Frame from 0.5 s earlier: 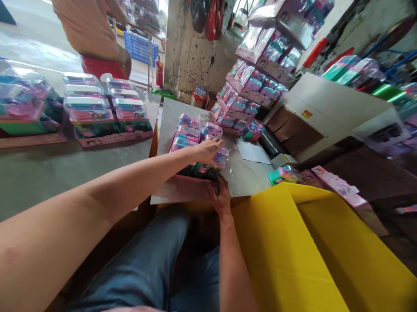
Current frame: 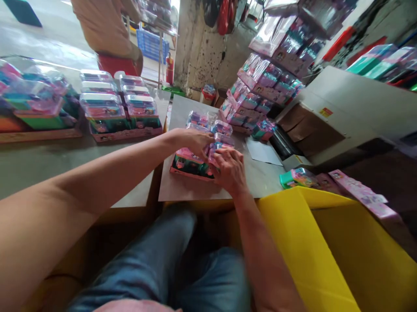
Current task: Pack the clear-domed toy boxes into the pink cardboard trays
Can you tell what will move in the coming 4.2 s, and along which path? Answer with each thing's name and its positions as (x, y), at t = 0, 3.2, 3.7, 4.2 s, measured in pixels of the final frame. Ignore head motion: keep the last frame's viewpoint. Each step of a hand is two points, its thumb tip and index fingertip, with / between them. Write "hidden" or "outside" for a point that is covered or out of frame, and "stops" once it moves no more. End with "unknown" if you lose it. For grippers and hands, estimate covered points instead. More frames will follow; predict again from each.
clear-domed toy box with teal base: (221, 159) (122, 127) stops
clear-domed toy box with green base: (36, 104) (39, 103) (17, 100) (43, 92)
left hand: (207, 163)/(217, 148) (64, 115)/(35, 122) (45, 114)/(16, 115) (53, 112)/(15, 81)

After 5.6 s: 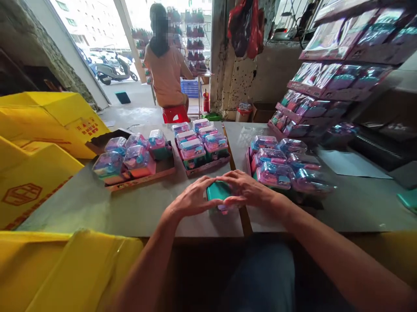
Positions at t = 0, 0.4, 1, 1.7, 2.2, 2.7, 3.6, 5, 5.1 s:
clear-domed toy box with green base: (220, 195) (236, 194) (162, 146) (165, 160) (161, 158) (164, 159) (161, 161) (159, 160) (157, 164)
left hand: (224, 204)/(222, 181) (231, 217)/(229, 179) (167, 153)/(147, 133) (170, 155)/(168, 136) (160, 158)/(168, 147) (169, 165)/(174, 152) (170, 167)/(172, 155) (163, 176)/(168, 158) (164, 178)/(167, 168)
right hand: (225, 205)/(218, 178) (238, 211)/(238, 176) (243, 206)/(241, 187) (242, 215)/(240, 205) (241, 216)/(239, 210) (241, 215)/(239, 211) stops

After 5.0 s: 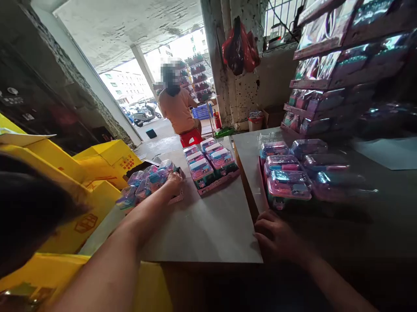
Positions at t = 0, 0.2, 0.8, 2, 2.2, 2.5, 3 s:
clear-domed toy box with green base: (173, 182) (172, 186) (180, 206) (176, 211) (176, 211) (177, 183) (173, 205)
pink cardboard tray of mixed-colour toy boxes: (150, 191) (150, 193) (154, 212) (153, 217) (154, 220) stops
left hand: (178, 196)/(182, 179) (178, 199)/(181, 188) (182, 221)/(190, 197) (173, 224)/(182, 207) (175, 222)/(183, 205) (180, 188)/(179, 169) unknown
right hand: (254, 234)/(255, 231) (254, 234)/(255, 232) (222, 232)/(219, 226) (194, 232)/(181, 227) (190, 237)/(184, 229) (190, 240)/(187, 226) (177, 226)/(183, 199)

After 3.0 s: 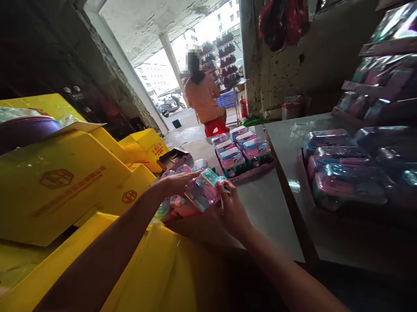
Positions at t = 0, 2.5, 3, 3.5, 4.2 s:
pink cardboard tray of mixed-colour toy boxes: (186, 198) (186, 198) (198, 181) (212, 161) (212, 161)

